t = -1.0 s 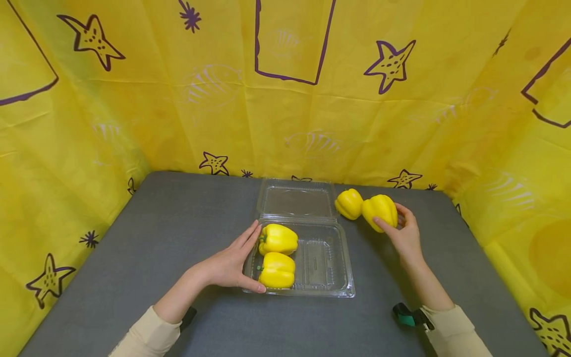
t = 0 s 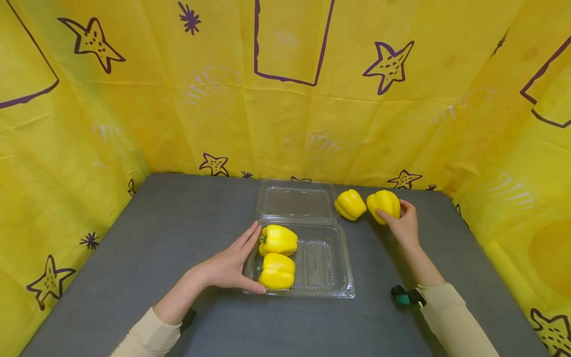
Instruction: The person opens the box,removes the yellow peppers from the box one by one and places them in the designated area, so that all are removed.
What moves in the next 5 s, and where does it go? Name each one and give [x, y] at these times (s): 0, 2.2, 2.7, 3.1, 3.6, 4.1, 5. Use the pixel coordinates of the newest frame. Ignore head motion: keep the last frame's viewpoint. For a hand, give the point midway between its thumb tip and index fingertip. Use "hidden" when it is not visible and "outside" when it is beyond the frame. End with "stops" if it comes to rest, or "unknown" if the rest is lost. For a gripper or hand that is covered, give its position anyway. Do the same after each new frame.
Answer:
right hand: [389, 205] [382, 205] [388, 205] [388, 205] [373, 207] [354, 215] [314, 231]

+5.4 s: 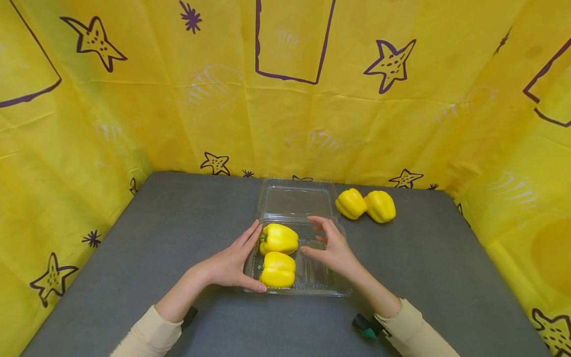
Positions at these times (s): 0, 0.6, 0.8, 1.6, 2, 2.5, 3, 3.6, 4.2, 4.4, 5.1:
right hand: [302, 235] [289, 241] [287, 241] [283, 243] [284, 243] [284, 243] [283, 243] [283, 242] [284, 241] stops

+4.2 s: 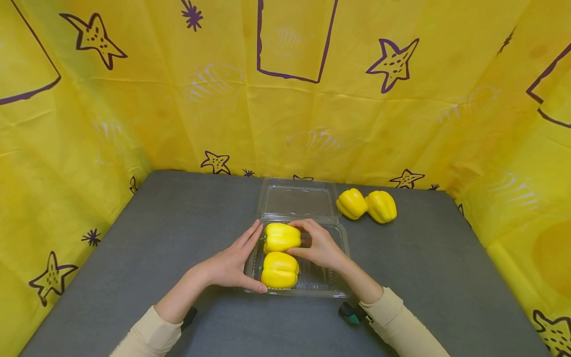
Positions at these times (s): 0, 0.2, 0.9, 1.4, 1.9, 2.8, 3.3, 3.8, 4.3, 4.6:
yellow bell pepper: [283, 237] [284, 237] [285, 236] [287, 236] [296, 234] [321, 227] [339, 221] [358, 218] [377, 216] [385, 214]
right hand: [285, 241] [285, 241] [288, 240] [289, 239] [299, 236] [328, 230] [348, 226] [367, 222] [384, 219] [394, 220]

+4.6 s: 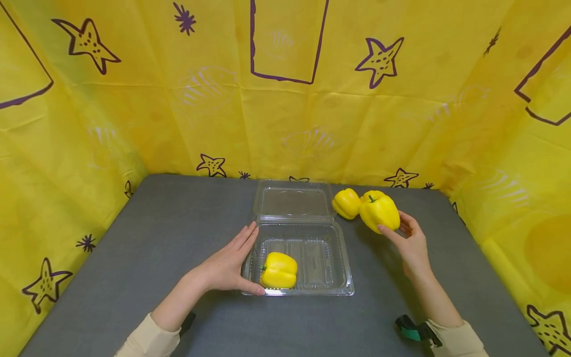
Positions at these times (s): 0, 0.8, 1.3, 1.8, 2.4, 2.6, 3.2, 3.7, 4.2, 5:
yellow bell pepper: [380, 213] [404, 210] [411, 210] [409, 210] [405, 209] stops
right hand: [388, 218] [411, 215] [418, 214] [416, 213] [412, 212] [411, 213] [410, 213] [412, 214] [411, 211] [370, 210]

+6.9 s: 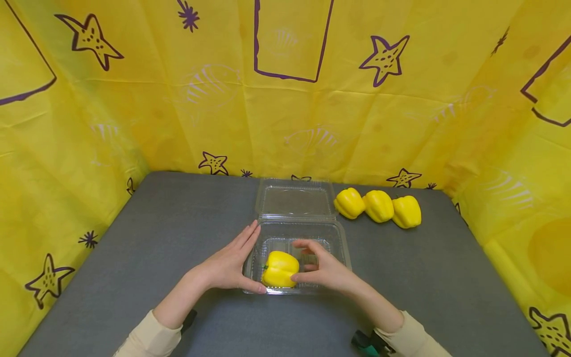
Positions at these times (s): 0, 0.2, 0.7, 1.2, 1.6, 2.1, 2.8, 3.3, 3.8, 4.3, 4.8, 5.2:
yellow bell pepper: [281, 269] [281, 269] [281, 269] [281, 269] [281, 269] [281, 268] [281, 269] [281, 270] [284, 265] [293, 257] [315, 246] [337, 238]
right hand: [289, 262] [285, 264] [278, 268] [276, 270] [277, 271] [277, 272] [277, 272] [277, 272] [280, 266] [290, 258] [314, 247] [337, 238]

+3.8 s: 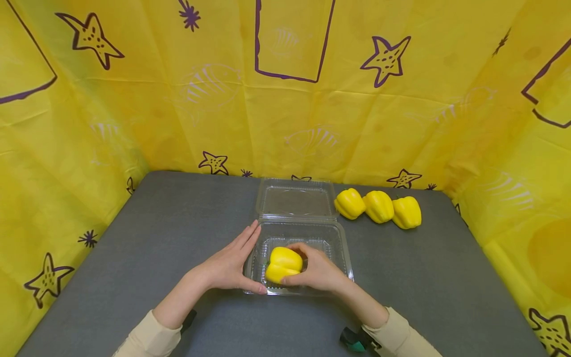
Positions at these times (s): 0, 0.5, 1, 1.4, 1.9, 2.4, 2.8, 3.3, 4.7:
yellow bell pepper: [285, 265] [293, 257] [316, 246] [337, 239] [356, 234] [376, 231] [393, 228] [418, 226] [440, 223]
right hand: [280, 267] [290, 258] [314, 247] [338, 239] [359, 234] [380, 230] [397, 228] [421, 227] [441, 224]

